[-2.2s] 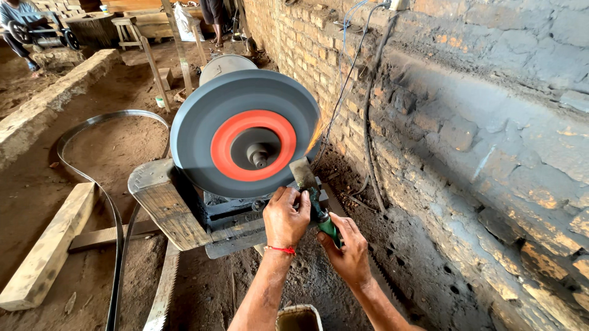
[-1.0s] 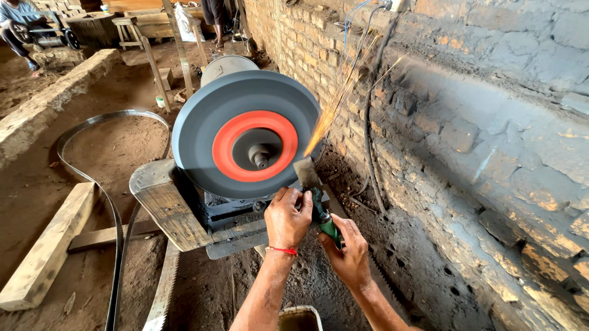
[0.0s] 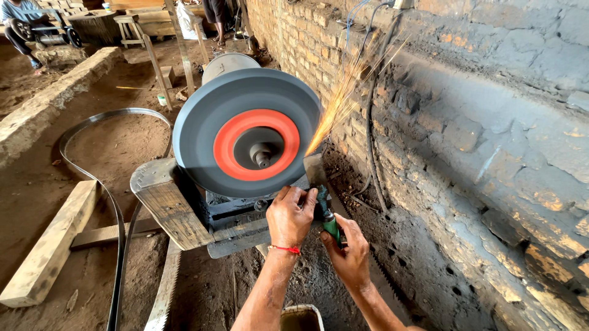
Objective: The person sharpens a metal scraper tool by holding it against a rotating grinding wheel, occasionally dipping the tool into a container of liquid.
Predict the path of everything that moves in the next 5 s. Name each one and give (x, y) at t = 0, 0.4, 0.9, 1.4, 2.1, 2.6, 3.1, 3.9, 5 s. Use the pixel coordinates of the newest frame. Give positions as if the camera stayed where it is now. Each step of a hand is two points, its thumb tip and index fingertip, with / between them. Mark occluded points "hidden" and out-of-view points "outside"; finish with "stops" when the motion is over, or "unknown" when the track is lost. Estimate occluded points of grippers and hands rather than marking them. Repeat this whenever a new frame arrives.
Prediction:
green-handled metal scraper: (323, 199) (320, 200) (318, 200) (323, 198) (321, 200) (322, 200) (324, 198) (373, 263) (363, 300)
left hand: (315, 190)/(304, 199) (311, 190)/(303, 201) (311, 192)/(304, 201) (315, 189)/(305, 200) (313, 191)/(304, 201) (313, 190)/(304, 200) (316, 189)/(304, 200) (316, 199)/(313, 202) (311, 206)/(307, 209)
right hand: (324, 233)/(333, 216) (326, 233)/(335, 213) (327, 232)/(337, 213) (327, 233)/(335, 214) (327, 232)/(336, 213) (329, 231)/(338, 212) (328, 232)/(336, 215) (379, 283)/(356, 284) (376, 309)/(353, 318)

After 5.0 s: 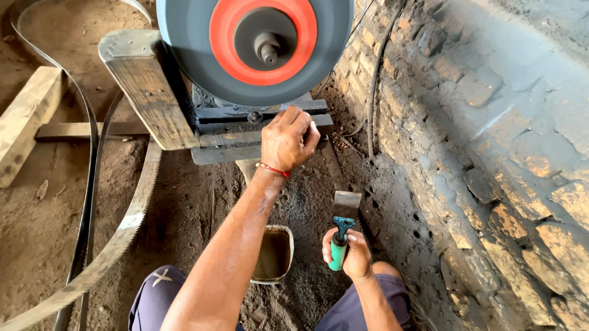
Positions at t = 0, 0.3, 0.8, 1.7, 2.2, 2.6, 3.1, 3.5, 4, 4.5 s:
green-handled metal scraper: (342, 227) (340, 231) (335, 235) (288, 254) (287, 256) (309, 249) (348, 205) (347, 154) (329, 117) (327, 114)
left hand: (311, 124)/(307, 127) (312, 125)/(306, 126) (314, 123)/(308, 125) (312, 124)/(307, 123) (312, 125)/(309, 124) (319, 120)/(315, 123) (322, 112)/(320, 117) (318, 107)/(317, 110) (325, 105)/(313, 110) (322, 102)/(311, 109)
right hand: (353, 235)/(329, 242) (350, 239)/(328, 246) (346, 243)/(326, 250) (304, 257)/(303, 249) (302, 259)/(302, 255) (323, 263)/(319, 259) (357, 223)/(334, 225) (346, 179)/(346, 165) (324, 153)/(333, 143) (323, 150)/(336, 137)

